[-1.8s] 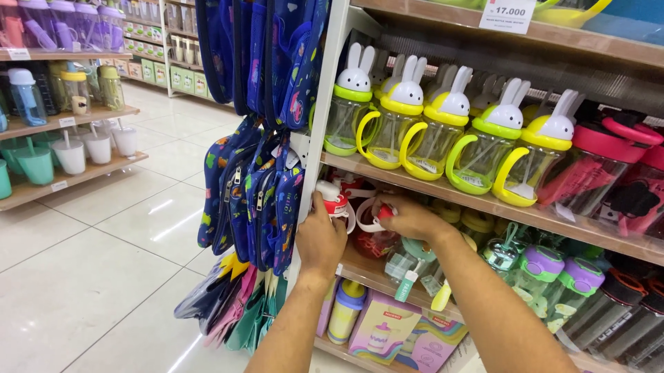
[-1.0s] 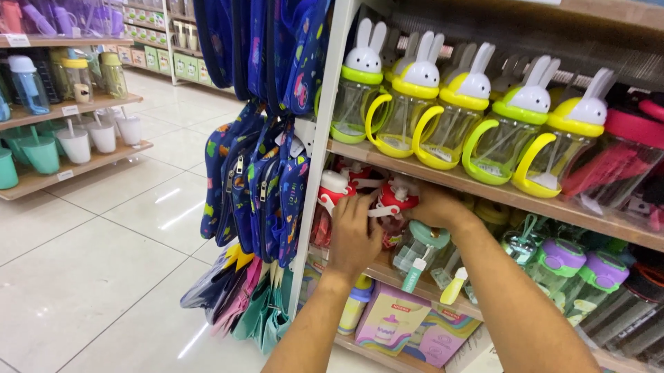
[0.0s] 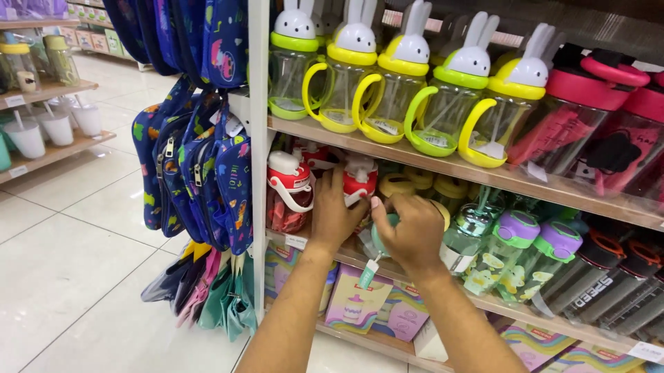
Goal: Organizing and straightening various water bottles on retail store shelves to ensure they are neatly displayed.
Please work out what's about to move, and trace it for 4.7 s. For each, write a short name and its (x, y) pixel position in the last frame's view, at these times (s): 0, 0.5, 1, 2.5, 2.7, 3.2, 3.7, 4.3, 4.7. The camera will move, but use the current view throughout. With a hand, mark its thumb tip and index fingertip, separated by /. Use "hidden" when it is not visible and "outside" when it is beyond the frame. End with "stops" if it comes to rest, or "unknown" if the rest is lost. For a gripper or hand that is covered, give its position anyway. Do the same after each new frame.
red jug bottle with white handle: (358, 193) (356, 190) (359, 193) (347, 205) stops
white thermos box: (431, 340) (431, 340) (431, 340) (431, 340) (431, 340) (431, 340) (431, 340) (457, 327) (468, 335)
left hand: (365, 201)/(345, 165) (369, 198)/(349, 171) (371, 199)/(358, 164) (352, 215)/(343, 193) (311, 280)/(308, 278) (283, 284)/(274, 263) (283, 285)/(282, 252) (360, 326)/(379, 296) (394, 319)/(397, 295)
right hand: (375, 197)/(386, 211) (382, 185)/(391, 207) (378, 222)/(385, 202) (366, 316)/(368, 310) (328, 318)/(330, 287) (302, 269)/(304, 262) (295, 262)/(297, 255) (412, 320)/(424, 298) (424, 332)/(439, 303)

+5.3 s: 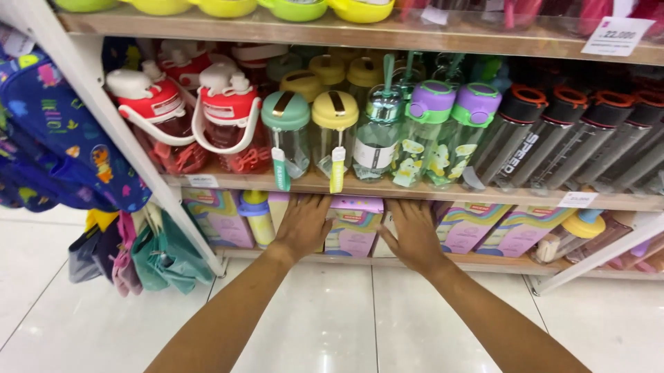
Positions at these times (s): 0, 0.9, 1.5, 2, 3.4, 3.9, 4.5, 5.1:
pastel rainbow box: (352, 226) (359, 224) (361, 224) (336, 216) stops
left hand: (330, 221)/(331, 199) (355, 227)/(361, 206) (354, 226)/(362, 202) (391, 226)/(398, 206) (383, 223)/(400, 207) (381, 225)/(397, 210) (375, 226)/(393, 206) (378, 226)/(395, 212)
right hand: (379, 225)/(387, 200) (382, 226)/(411, 199) (389, 221)/(411, 200) (418, 210)/(433, 202) (444, 211)/(453, 211) (453, 215)/(451, 198) (470, 218)/(470, 203) (443, 209)/(451, 200)

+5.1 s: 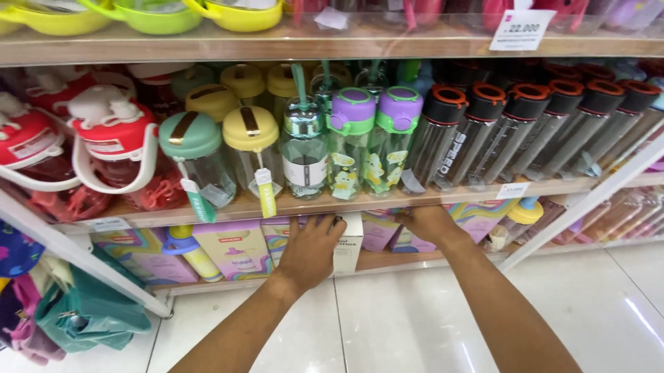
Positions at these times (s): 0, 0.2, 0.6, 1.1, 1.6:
pastel rainbow box: (418, 234) (421, 234) (427, 235) (452, 227) (452, 227)
left hand: (326, 247)/(342, 229) (328, 251)/(337, 233) (344, 249)/(336, 229) (340, 238)/(340, 217) (349, 236)/(343, 224)
right hand: (390, 219)/(398, 207) (401, 218)/(405, 214) (401, 216)/(404, 206) (372, 216)/(393, 216) (402, 222)/(413, 209)

